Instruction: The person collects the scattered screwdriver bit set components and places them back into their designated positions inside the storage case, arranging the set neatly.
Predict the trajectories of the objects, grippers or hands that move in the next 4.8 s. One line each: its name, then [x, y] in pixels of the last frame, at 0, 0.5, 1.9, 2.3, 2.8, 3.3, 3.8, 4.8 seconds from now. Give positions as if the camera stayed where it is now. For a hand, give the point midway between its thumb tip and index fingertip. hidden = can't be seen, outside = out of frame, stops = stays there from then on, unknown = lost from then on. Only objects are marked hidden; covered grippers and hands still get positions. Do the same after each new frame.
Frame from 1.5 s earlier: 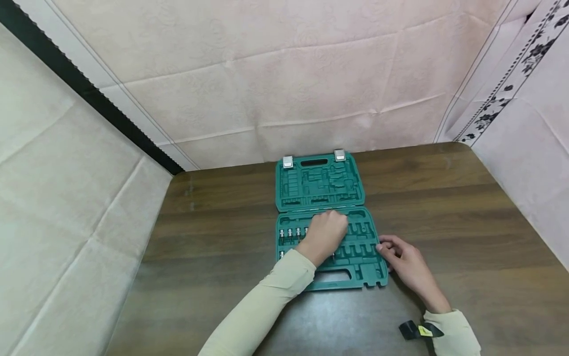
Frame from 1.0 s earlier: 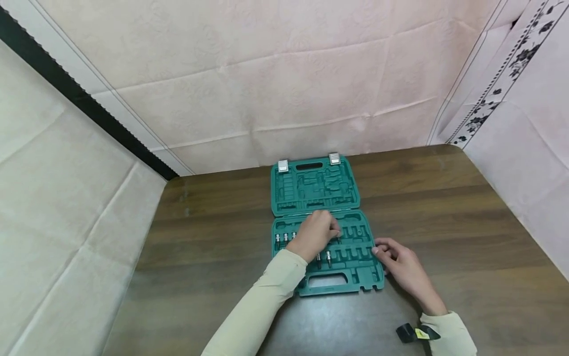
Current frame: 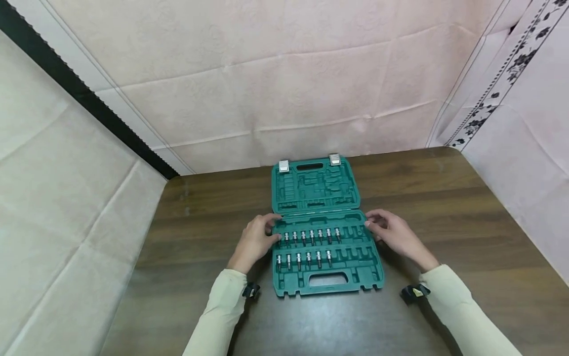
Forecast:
green plastic tool case: [322, 220] [322, 220] [321, 221] [322, 220] [321, 219] [321, 216] [319, 213] [316, 206]
left hand: [280, 225] [275, 230] [273, 185] [273, 187] [272, 183] [270, 178] [265, 175] [260, 179]
right hand: [365, 220] [360, 218] [347, 172] [348, 174] [349, 171] [350, 164] [353, 159] [359, 167]

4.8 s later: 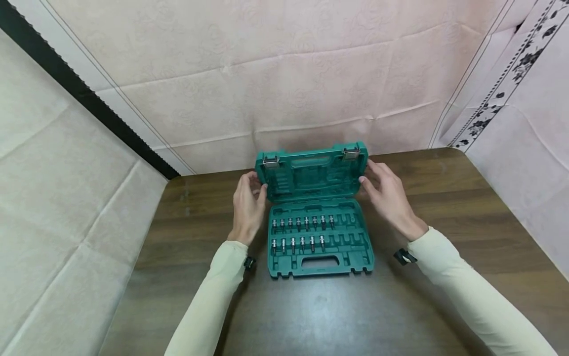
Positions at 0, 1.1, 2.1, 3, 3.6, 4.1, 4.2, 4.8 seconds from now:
green plastic tool case: [317, 208] [319, 226] [320, 230] [321, 226] [321, 228] [322, 230] stops
left hand: [261, 180] [264, 200] [266, 224] [269, 237] [275, 251] [275, 260] [275, 261] [275, 265]
right hand: [361, 168] [365, 193] [367, 214] [369, 230] [367, 245] [365, 253] [365, 254] [367, 259]

